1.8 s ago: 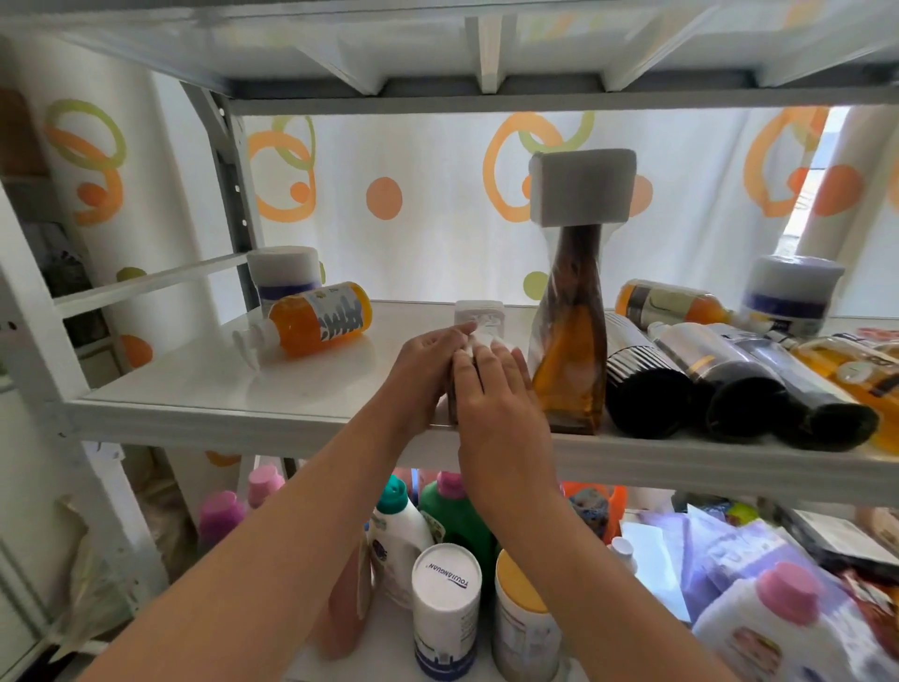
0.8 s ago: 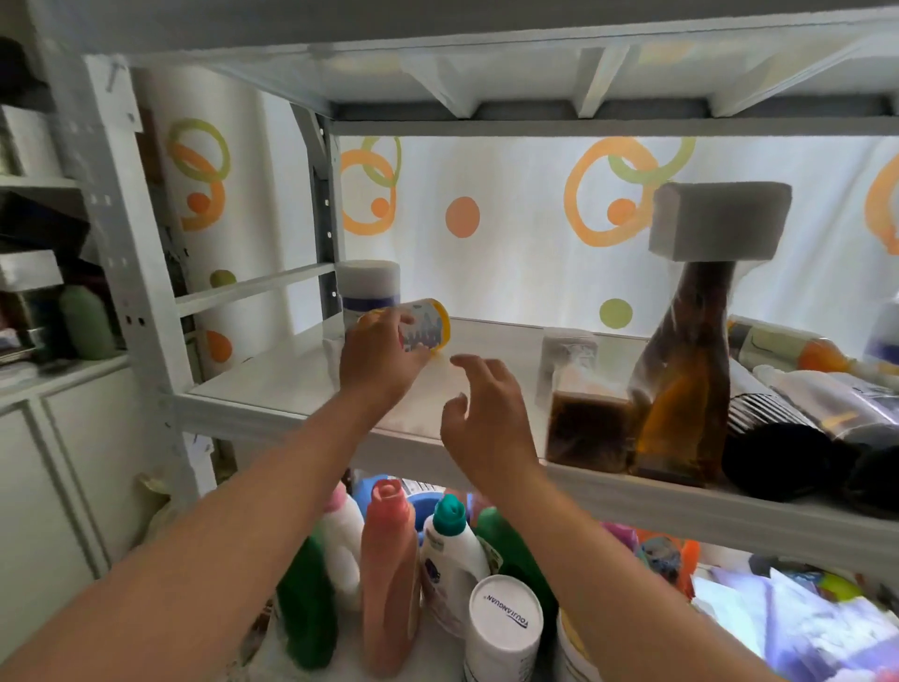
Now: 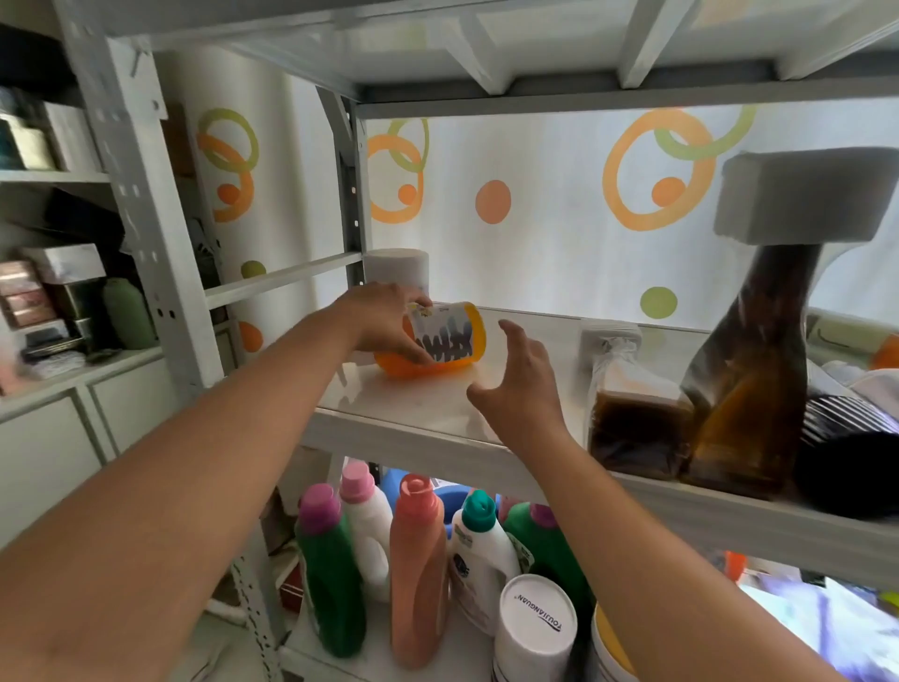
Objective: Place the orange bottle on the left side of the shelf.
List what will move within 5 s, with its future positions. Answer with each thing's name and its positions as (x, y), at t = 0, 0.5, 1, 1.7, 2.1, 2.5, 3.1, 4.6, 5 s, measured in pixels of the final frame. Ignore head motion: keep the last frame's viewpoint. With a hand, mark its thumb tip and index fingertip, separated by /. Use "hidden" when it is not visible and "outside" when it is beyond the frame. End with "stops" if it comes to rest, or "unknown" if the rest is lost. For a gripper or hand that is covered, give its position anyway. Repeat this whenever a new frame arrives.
orange bottle with white label: (428, 339) (428, 362) (477, 371) (533, 398) (532, 400) (530, 399) (526, 397) (534, 400) (534, 400)
amber pump bottle with gold label: (850, 342) (850, 342) (850, 342) (850, 342) (850, 342) (850, 342) (850, 342) (875, 333) (837, 332)
left hand: (436, 359)/(431, 302) (418, 377)/(450, 327) (491, 394)/(474, 322) (534, 401)/(522, 338) (531, 402)/(518, 337) (529, 400)/(518, 337) (529, 391)/(517, 332) outside outside
right hand: (470, 381)/(498, 316) (450, 393)/(461, 323) (474, 388)/(519, 348) (554, 412)/(565, 376) (547, 403)/(561, 368) (535, 406)/(553, 366) (533, 397)/(550, 353) outside (861, 364)/(868, 330)

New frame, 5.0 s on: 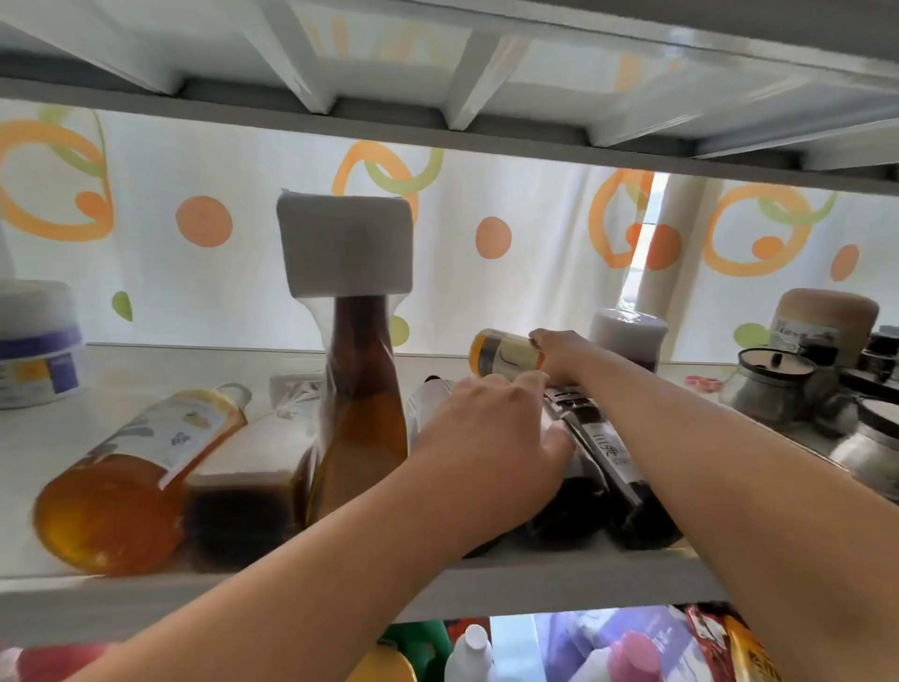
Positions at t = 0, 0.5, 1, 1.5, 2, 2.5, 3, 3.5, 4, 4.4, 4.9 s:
amber pump bottle with gold label: (508, 354) (501, 340) (597, 325) (588, 460) (110, 400) outside outside (50, 448) (49, 478) (42, 478) (37, 481)
left hand: (568, 409)/(556, 355) (558, 386)/(555, 337) (572, 404)/(548, 292) (543, 619)/(527, 360) (173, 622)/outside outside outside (8, 428)/(18, 488) outside/(9, 416) outside outside
right hand: (523, 382)/(531, 350) (535, 354)/(527, 321) (625, 396)/(633, 278) (674, 539)/(628, 397) (158, 479)/outside outside outside outside (69, 511)/(69, 447) (36, 528)/(24, 447) (15, 520)/(34, 440)

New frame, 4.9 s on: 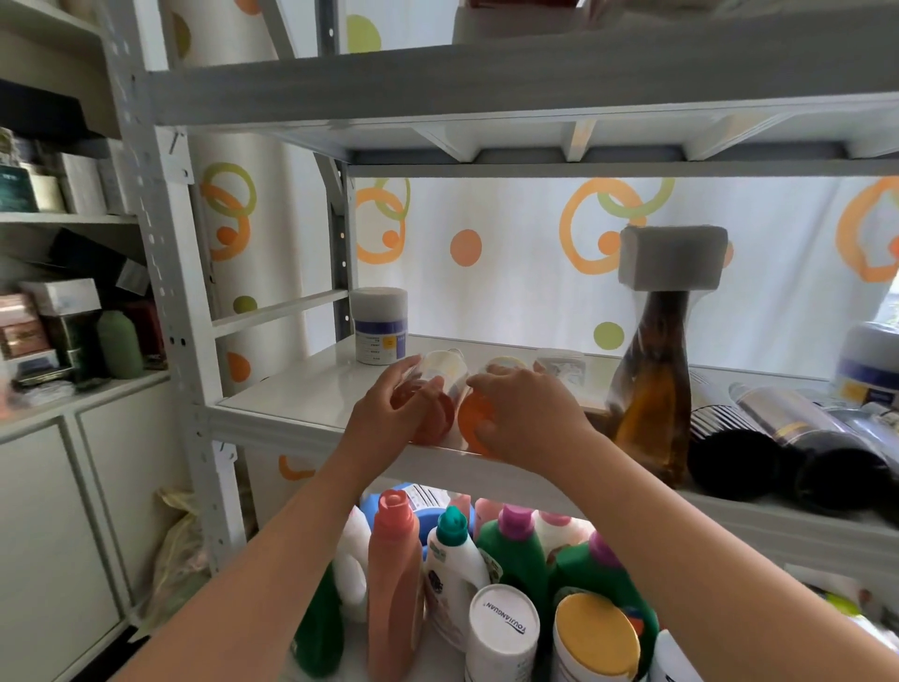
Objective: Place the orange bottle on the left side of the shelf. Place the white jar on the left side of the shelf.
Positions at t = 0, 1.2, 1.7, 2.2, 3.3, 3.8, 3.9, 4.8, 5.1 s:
white jar with blue label: (379, 325) (367, 326) (370, 326) (336, 339) (289, 360) (280, 359) stops
left hand: (433, 372)/(420, 350) (315, 319)/(324, 313) (330, 322)/(329, 321) (371, 354)/(316, 316) (325, 381)/(277, 340) (341, 350)/(313, 310) (365, 340)/(341, 310) (839, 367)/(817, 347) (875, 349)/(858, 349)
right hand: (467, 406)/(462, 369) (358, 322)/(364, 283) (345, 306)/(375, 286) (307, 313)/(345, 304) (275, 340)/(313, 317) (316, 315)/(342, 286) (346, 310)/(365, 275) (822, 346)/(816, 356) outside

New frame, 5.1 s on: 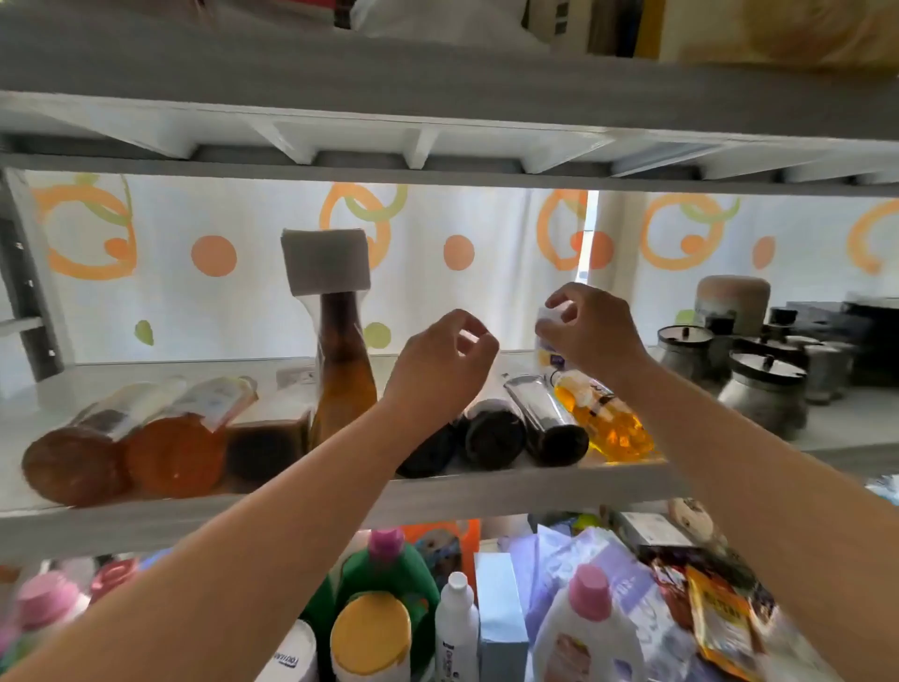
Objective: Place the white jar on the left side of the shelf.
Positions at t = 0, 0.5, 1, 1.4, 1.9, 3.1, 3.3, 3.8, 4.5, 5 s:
white jar with blue label: (553, 342) (556, 333) (548, 335) (545, 290) (549, 341) outside outside outside outside outside
left hand: (489, 329)/(487, 330) (491, 326)/(499, 331) (492, 324)/(500, 317) (494, 324)/(490, 312) (551, 371)/(490, 304) outside outside outside outside outside
right hand: (538, 322)/(547, 308) (550, 326)/(572, 301) (542, 313)/(572, 294) (533, 288)/(553, 255) (517, 296)/(570, 237) outside outside outside outside outside

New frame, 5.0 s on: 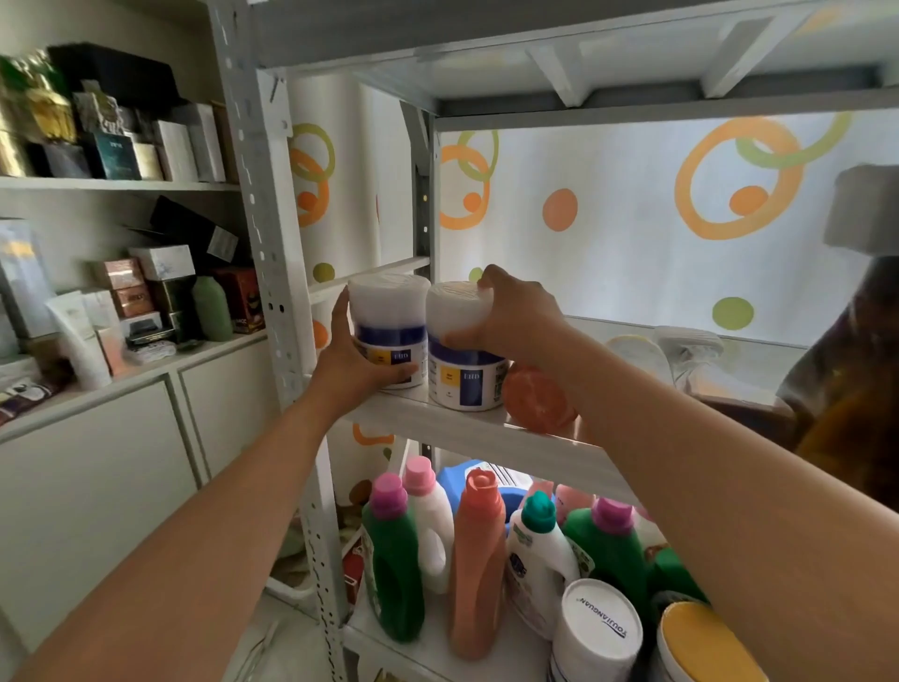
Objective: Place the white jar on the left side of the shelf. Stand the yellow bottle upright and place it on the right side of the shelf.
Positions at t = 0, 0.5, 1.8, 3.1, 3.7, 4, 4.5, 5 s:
white jar with blue label: (389, 330) (384, 332) (417, 366) hidden hidden hidden hidden hidden
white jar with blue label: (465, 346) (463, 347) (510, 374) hidden hidden hidden hidden hidden
left hand: (416, 363)/(356, 287) (405, 367)/(355, 289) (793, 401)/(785, 375) outside outside outside outside outside
right hand: (438, 333)/(474, 288) (440, 335)/(478, 287) (847, 424)/(862, 367) outside outside outside outside outside

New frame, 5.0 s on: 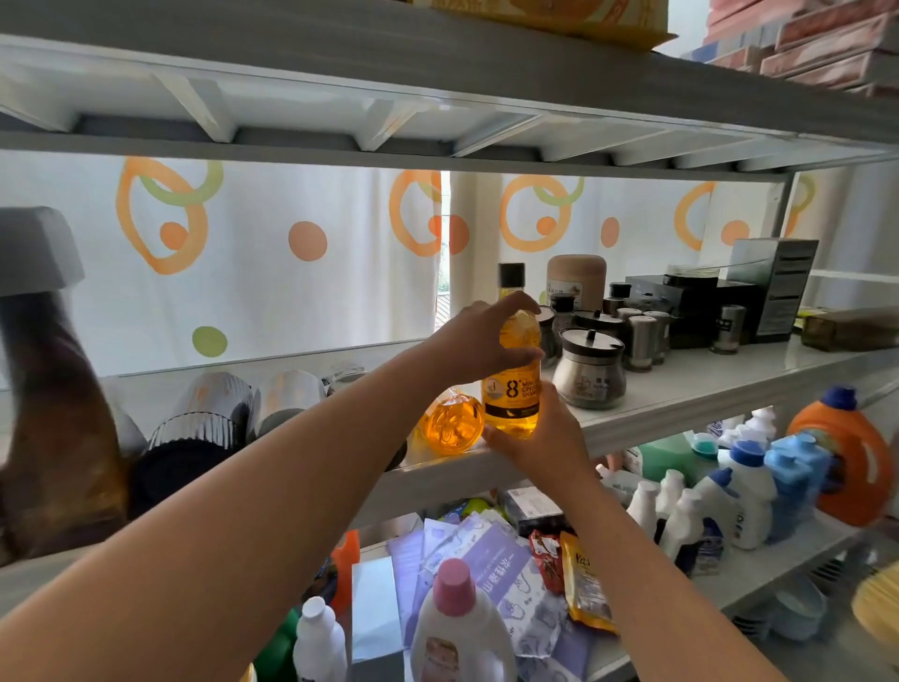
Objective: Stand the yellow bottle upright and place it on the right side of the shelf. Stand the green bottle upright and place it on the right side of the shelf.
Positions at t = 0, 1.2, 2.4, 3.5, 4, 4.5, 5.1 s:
yellow bottle with black cap: (449, 420) (449, 420) (429, 414) (432, 375) stops
left hand: (538, 347)/(533, 307) (538, 355)/(535, 301) (402, 344)/(397, 338) (453, 344)/(439, 306) (459, 351)/(441, 307) (468, 363)/(454, 312) (444, 347)/(446, 292)
right hand: (480, 422)/(517, 380) (476, 427)/(508, 395) (408, 415)/(433, 378) (415, 440)/(459, 422) (418, 443)/(467, 420) (419, 433)/(468, 416) (423, 436)/(469, 410)

